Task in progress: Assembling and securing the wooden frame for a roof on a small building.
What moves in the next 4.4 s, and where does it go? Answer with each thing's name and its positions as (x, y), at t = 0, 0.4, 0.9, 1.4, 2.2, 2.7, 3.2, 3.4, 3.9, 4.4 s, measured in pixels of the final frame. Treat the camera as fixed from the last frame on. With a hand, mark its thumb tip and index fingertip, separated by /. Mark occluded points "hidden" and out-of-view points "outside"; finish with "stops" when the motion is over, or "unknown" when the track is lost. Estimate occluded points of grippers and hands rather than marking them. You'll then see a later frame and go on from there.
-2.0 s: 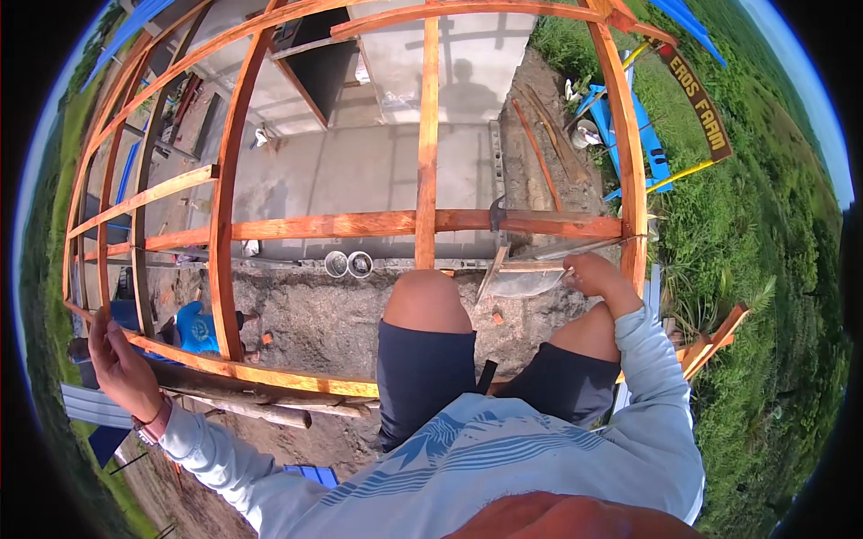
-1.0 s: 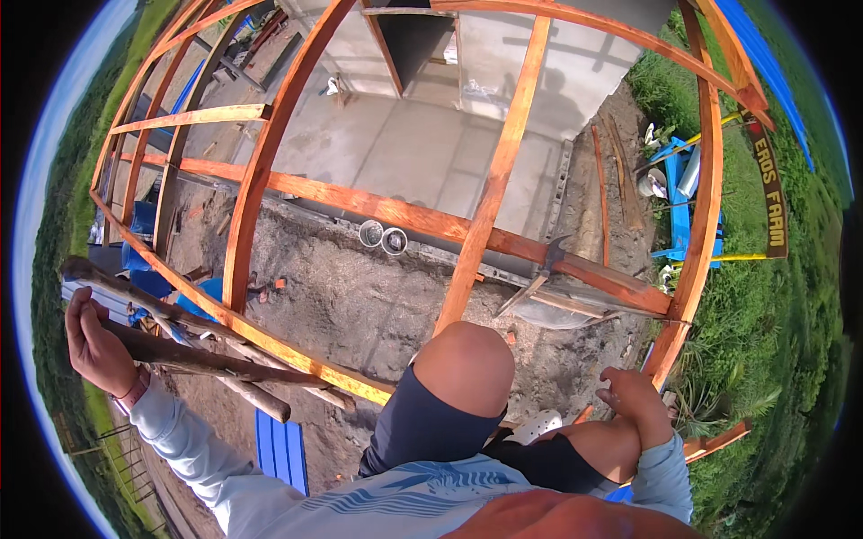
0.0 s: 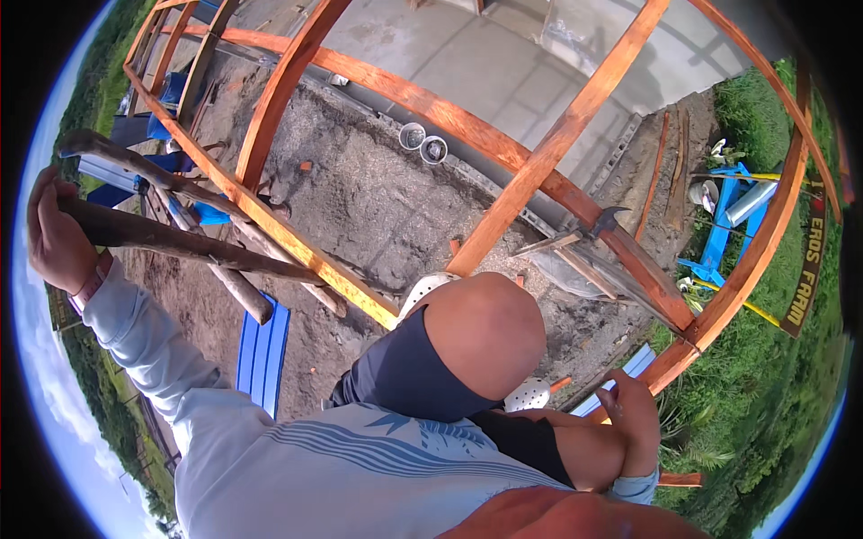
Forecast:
left hand: (53, 187)/(59, 163) (113, 176)/(122, 160) (274, 190)/(270, 172) (326, 207)/(324, 193) (371, 317)/(363, 305) (368, 311)/(368, 303) (221, 128)/(230, 137) (256, 42)/(256, 48) (296, 10)/(292, 14) (303, 19)/(300, 22)
right hand: (600, 395)/(609, 383) (585, 392)/(590, 381) (663, 338)/(663, 313) (766, 340)/(760, 332) outside outside outside outside outside outside

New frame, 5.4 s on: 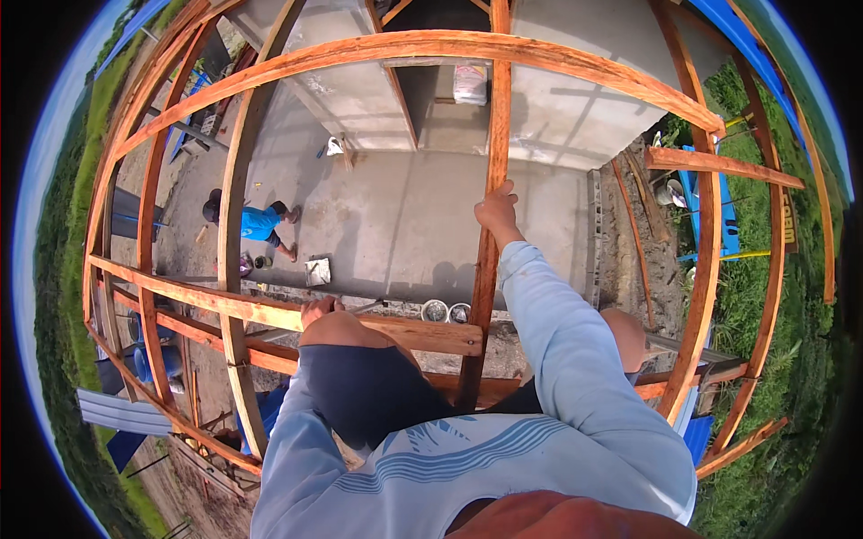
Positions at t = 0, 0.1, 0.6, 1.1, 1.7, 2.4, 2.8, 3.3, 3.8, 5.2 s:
left hand: (339, 302)/(336, 306) (339, 300)/(337, 304) (330, 293)/(325, 292) (263, 343)/(244, 334) (265, 327)/(261, 343) (309, 306)/(290, 338) (324, 311)/(295, 339) (295, 309)/(290, 333) (297, 307)/(293, 330) (306, 305)/(297, 332)
right hand: (483, 205)/(506, 189) (485, 205)/(509, 189) (478, 197)/(487, 196) (469, 199)/(493, 184) (469, 200)/(481, 189) (486, 226)/(505, 206) (492, 217)/(496, 216) (507, 223)/(515, 222) (504, 218)/(518, 215) (519, 189)/(543, 182)

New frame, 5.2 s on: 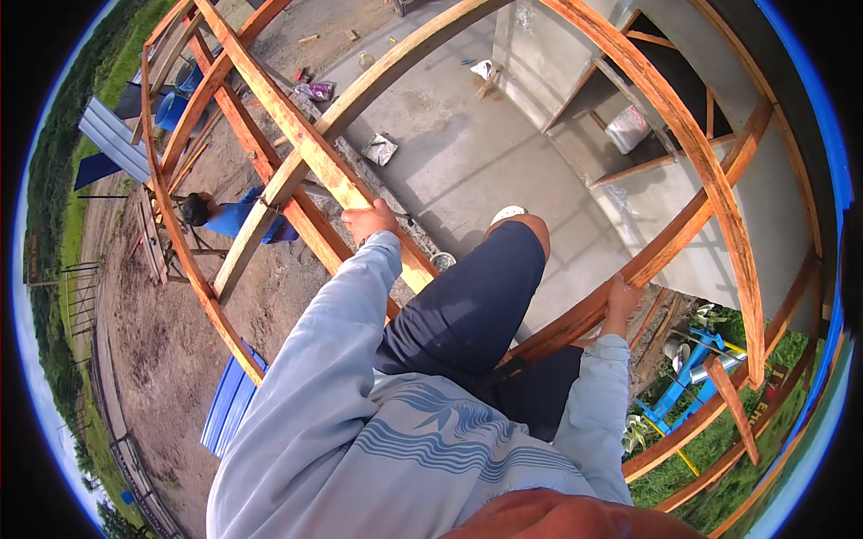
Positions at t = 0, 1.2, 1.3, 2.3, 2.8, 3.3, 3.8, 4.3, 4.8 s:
left hand: (377, 204)/(347, 218) (391, 197)/(368, 210) (398, 193)/(374, 205) (369, 204)/(342, 218) (361, 208)/(335, 221) (381, 202)/(353, 214) (386, 201)/(362, 214) (374, 197)/(344, 213) (360, 193)/(333, 208)

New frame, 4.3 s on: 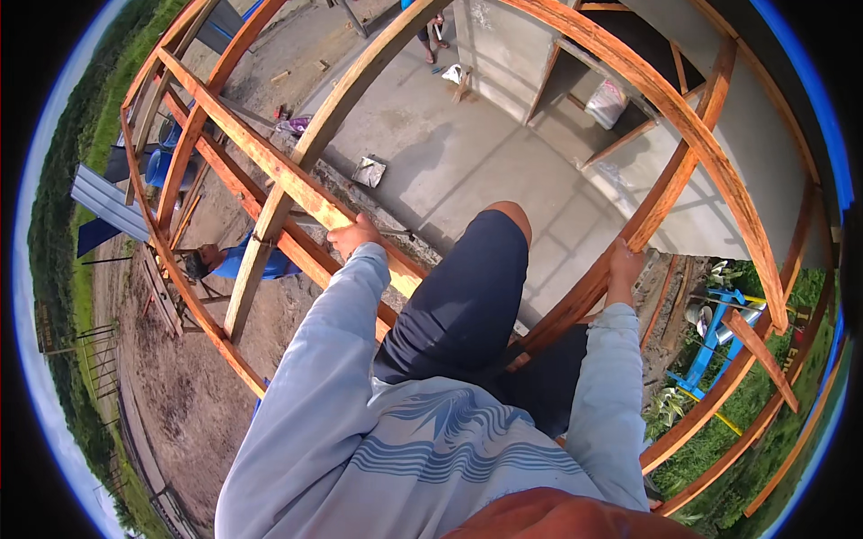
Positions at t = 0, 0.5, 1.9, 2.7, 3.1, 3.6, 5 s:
left hand: (361, 216)/(335, 236) (347, 213)/(325, 233) (349, 200)/(354, 206) (369, 240)/(350, 223) (367, 316)/(386, 286) (372, 278)/(393, 253) (444, 160)/(436, 164)
right hand: (620, 239)/(630, 246) (612, 237)/(623, 247) (581, 263)/(585, 264) (583, 258)/(612, 259) (598, 294)/(608, 300) (589, 265)/(598, 275) (572, 253)/(587, 263)

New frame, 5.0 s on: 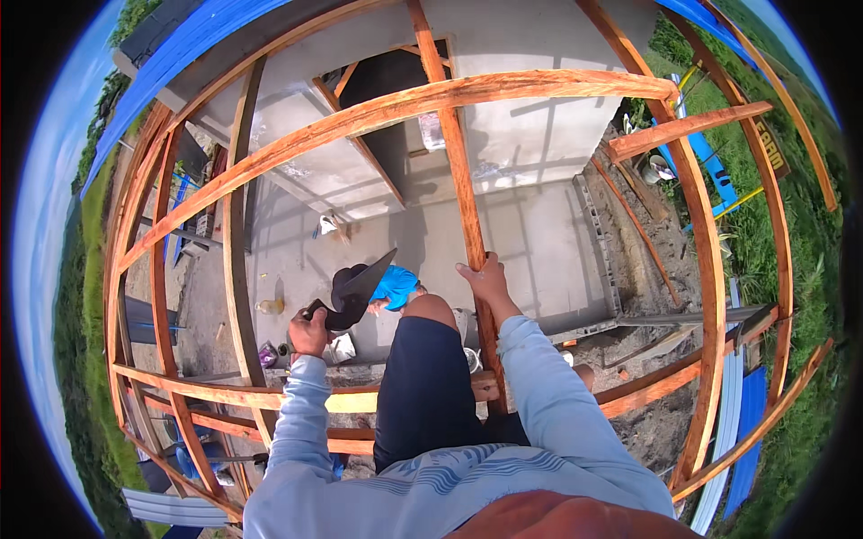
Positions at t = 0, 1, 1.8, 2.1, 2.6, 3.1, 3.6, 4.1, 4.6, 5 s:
hand saw with black handle: (353, 287) (500, 216) (505, 197) (491, 200) (496, 201) (501, 202) (506, 204) (505, 198) (467, 164) (457, 178)
left hand: (319, 309)/(322, 315) (370, 391)/(364, 378) (354, 424)/(341, 402) (345, 427)/(335, 409) (368, 457)/(348, 434) (364, 458)/(344, 438) (368, 450)/(351, 433) (422, 103)/(412, 91) (419, 93)/(414, 95) (426, 94)/(414, 97)
right hand: (464, 265)/(486, 257) (472, 259)/(512, 232) (481, 218)/(502, 204) (472, 225)/(492, 205) (481, 239)/(508, 210) (491, 252)/(522, 226) (474, 250)/(498, 225) (478, 227)/(511, 213) (477, 247)/(493, 211) (466, 241)/(475, 203)

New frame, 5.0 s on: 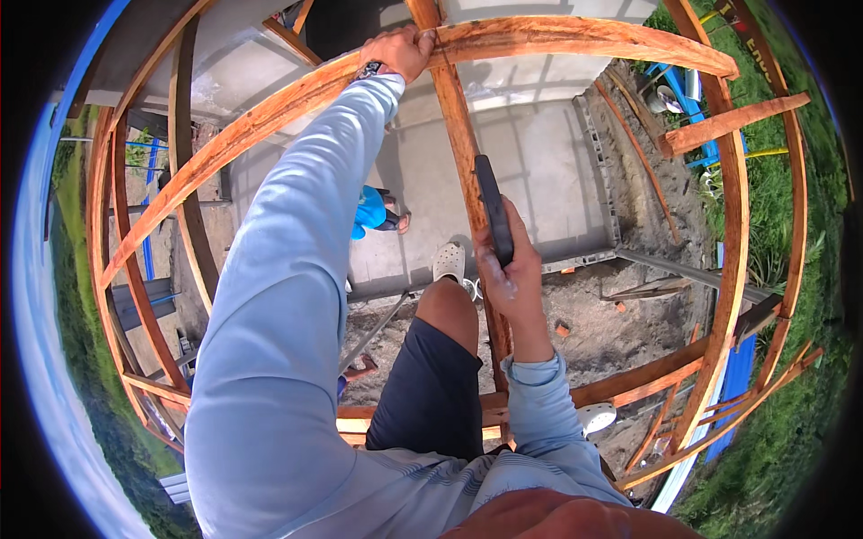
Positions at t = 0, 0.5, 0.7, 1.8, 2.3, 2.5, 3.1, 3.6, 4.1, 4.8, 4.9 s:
hand saw with black handle: (480, 164) (509, 165) (525, 166) (759, 230) hidden hidden hidden (731, 194) (724, 167) (721, 168) (713, 168)
left hand: (432, 36)/(414, 37) (413, 38)/(395, 43) (432, 37)/(413, 42) (416, 150)/(383, 156) (392, 172)/(355, 189) (394, 171)/(353, 187) (383, 188)/(340, 211) (376, 197)/(336, 215) (355, 171)/(307, 190) (661, 126)/(629, 103) (649, 124)/(618, 107)

